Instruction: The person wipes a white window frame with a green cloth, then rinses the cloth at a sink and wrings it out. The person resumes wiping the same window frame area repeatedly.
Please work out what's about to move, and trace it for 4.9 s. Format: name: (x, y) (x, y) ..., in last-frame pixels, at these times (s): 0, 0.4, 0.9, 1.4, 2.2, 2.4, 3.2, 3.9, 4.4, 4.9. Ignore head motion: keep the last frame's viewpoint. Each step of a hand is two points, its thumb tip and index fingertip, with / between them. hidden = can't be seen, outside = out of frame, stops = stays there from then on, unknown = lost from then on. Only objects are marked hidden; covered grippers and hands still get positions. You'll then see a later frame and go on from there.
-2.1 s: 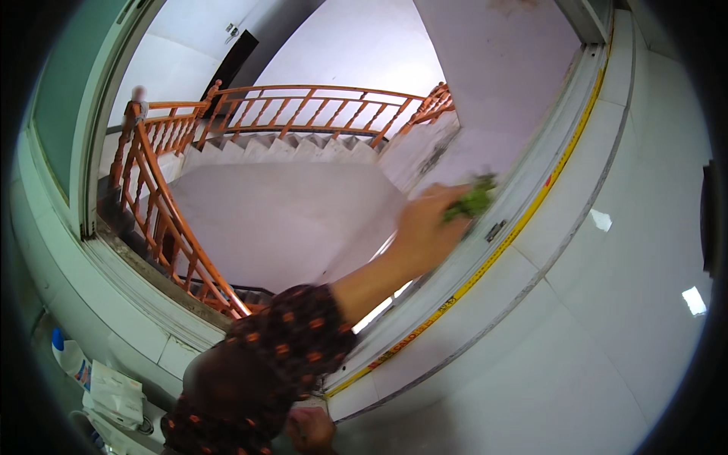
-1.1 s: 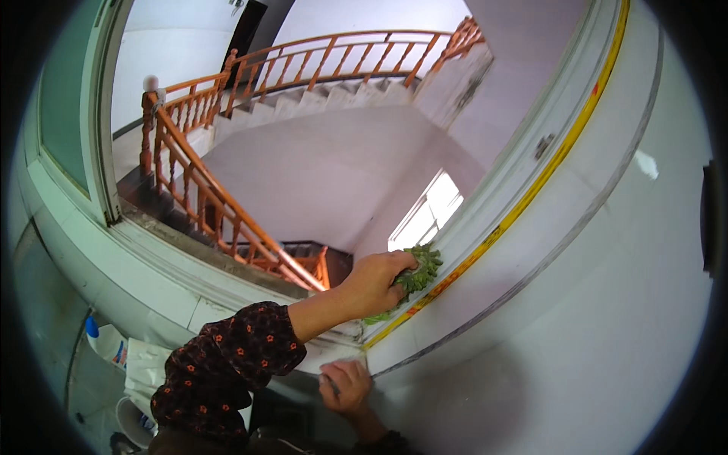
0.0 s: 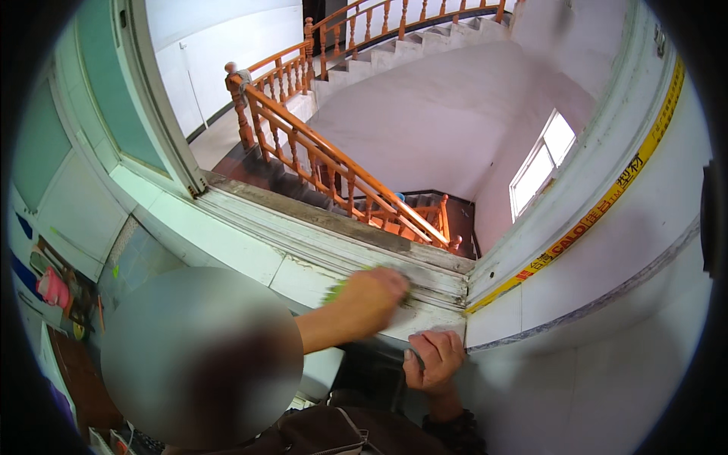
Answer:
green chenille cloth: (366, 291) (365, 273) (413, 252) (341, 253) (261, 251) (275, 259) (341, 297) (422, 291) (406, 300) (353, 286)
left hand: (383, 302)/(393, 292) (351, 279)/(354, 273) (421, 253)/(435, 235) (387, 278)/(387, 272) (274, 241)/(273, 234) (360, 282)/(359, 272) (364, 305)/(364, 297) (407, 321)/(432, 297) (405, 327)/(425, 317) (351, 302)/(365, 293)
right hand: (410, 350)/(413, 340) (408, 348)/(412, 338) (413, 348)/(415, 338) (408, 347)/(409, 337) (418, 344)/(417, 337) (417, 344)/(417, 336) (432, 386)/(442, 372) (478, 401)/(485, 389) (461, 370)/(464, 360) (449, 366)/(453, 357)

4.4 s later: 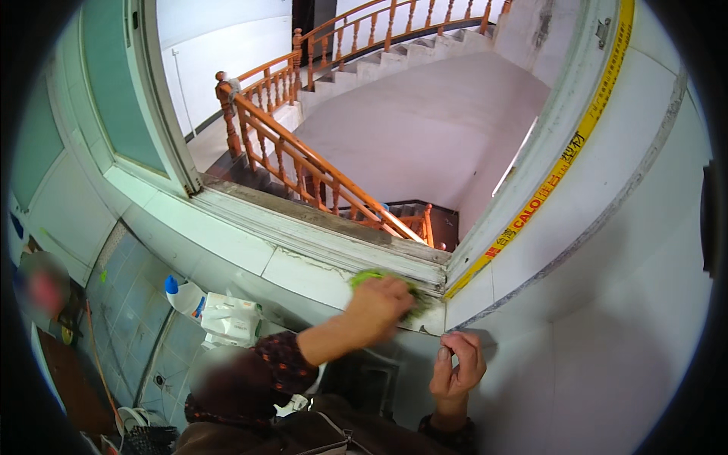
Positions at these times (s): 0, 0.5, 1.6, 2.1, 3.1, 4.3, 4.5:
green chenille cloth: (389, 289) (339, 277) (390, 274) (280, 244) (185, 215) (179, 215) (186, 206)
left hand: (389, 315)/(408, 304) (337, 292)/(351, 283) (377, 280)/(393, 265) (263, 253)/(279, 242) (201, 204)/(202, 200) stops
right hand: (443, 349)/(446, 340) (432, 346)/(434, 336) (404, 323)/(406, 310) (403, 310)/(404, 303) (404, 306)/(405, 299) (394, 304)/(396, 300) (397, 312)/(401, 305)

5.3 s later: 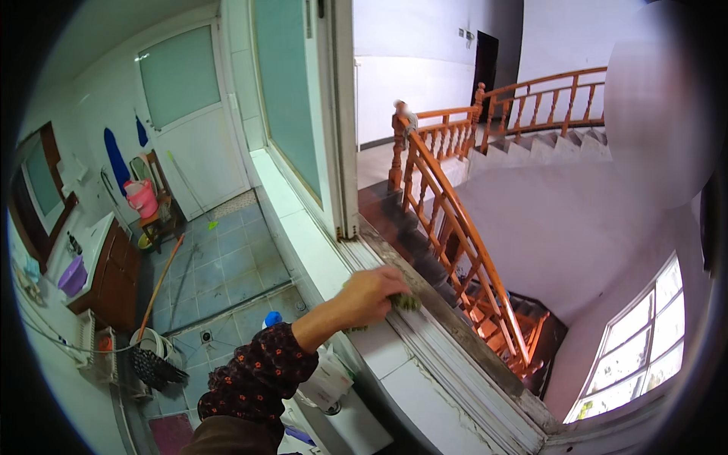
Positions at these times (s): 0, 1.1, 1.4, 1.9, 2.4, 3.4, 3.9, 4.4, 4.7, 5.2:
green chenille cloth: (396, 303) (380, 341) (387, 351) (368, 245) (361, 250) (381, 265) (374, 256) (391, 269) (371, 253) (409, 285)
left hand: (380, 294)/(400, 286) (384, 331)/(405, 312) (379, 347)/(386, 318) (349, 280)/(330, 254) (352, 278)/(326, 247) (322, 294)/(312, 273) (357, 296)/(349, 273) stops
right hand: outside outside/(498, 439) (397, 352)/(412, 321) (367, 244)/(372, 230) (365, 258)/(361, 241) (384, 252)/(378, 232) (365, 243)/(366, 235) (372, 252)/(373, 245) (369, 248)/(368, 239) (388, 257)/(388, 252)

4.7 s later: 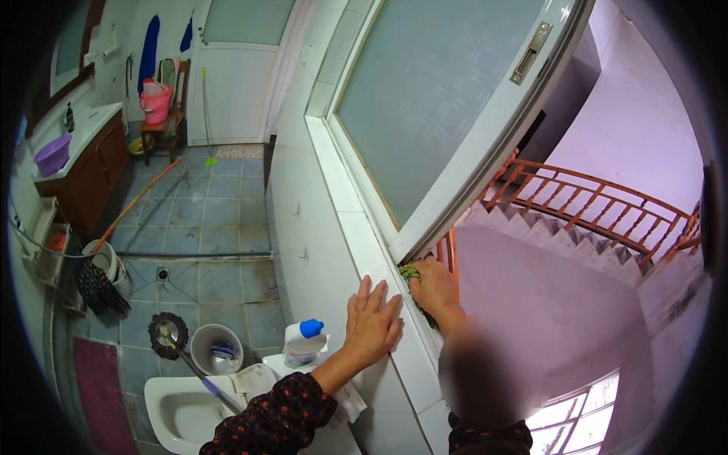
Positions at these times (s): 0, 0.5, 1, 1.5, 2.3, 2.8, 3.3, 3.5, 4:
green chenille cloth: (414, 282) (442, 326) (421, 292) (416, 287) (412, 279) (432, 288) (422, 298) (437, 312) (423, 295)
left hand: (397, 323)/(398, 298) (396, 320)/(396, 295) (397, 321)/(395, 288) (393, 319)/(388, 283) (396, 322)/(393, 290) (396, 322)/(394, 291) (397, 323)/(395, 293) stops
right hand: (415, 277)/(415, 268) (434, 295)/(432, 289) (409, 267)/(416, 263) (408, 272)/(410, 261) (415, 269)/(413, 264) (433, 270)/(433, 261) (417, 280)/(417, 276) (431, 288)/(428, 282) (414, 277)/(417, 273)

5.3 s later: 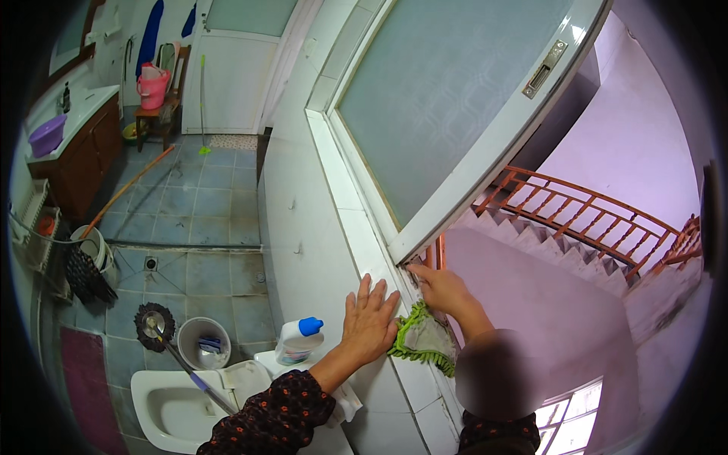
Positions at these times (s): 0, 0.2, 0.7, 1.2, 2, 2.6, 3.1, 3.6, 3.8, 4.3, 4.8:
green chenille cloth: (424, 340) (424, 340) (422, 336) (408, 278) (415, 296) (453, 371) (434, 358) (418, 358) (418, 357) (445, 343) (472, 359)
white cleaner bottle with angled blue cap: (299, 341) (299, 341) (299, 341) (299, 341) (299, 341) (296, 330) (294, 320) (299, 327) (298, 328) (364, 451) (339, 444)
left hand: (392, 324)/(395, 294) (394, 327)/(398, 296) (397, 326)/(399, 296) (398, 324)/(398, 297) (397, 325)/(397, 297) (355, 353)/(350, 308) (291, 328)/(284, 295) (301, 322)/(297, 300) (289, 325)/(281, 287) outside/(357, 430) (330, 454)/(328, 428)
right hand: (424, 285)/(417, 276) (419, 285)/(414, 275) (433, 343)/(428, 315) (425, 292)/(422, 279) (431, 306)/(426, 296) (460, 378)/(457, 367) (443, 378)/(428, 351) (432, 370)/(419, 349) (430, 371)/(417, 349) (467, 356)/(457, 334) (497, 381)/(490, 352)

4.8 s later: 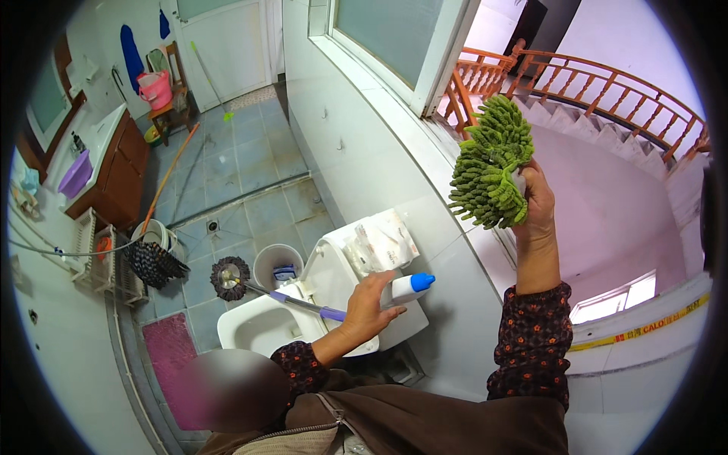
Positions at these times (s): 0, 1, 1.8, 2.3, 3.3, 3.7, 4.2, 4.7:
green chenille cloth: (493, 165) (312, 326) (215, 327) (206, 292) (184, 180) (209, 148) (218, 115) (213, 111)
left hand: (400, 309)/(392, 277) outside (192, 448)/outside (129, 348)/(133, 346) (112, 258)/(114, 262) (120, 238)/(121, 243) (133, 220)/(134, 221) (136, 166)/(137, 169)
right hand: (516, 173)/(500, 147) (330, 312)/(309, 311) (226, 312)/(212, 310) (213, 279)/(204, 274) (191, 166)/(187, 167) (218, 134)/(213, 139) (228, 104)/(222, 108) (222, 100)/(215, 104)

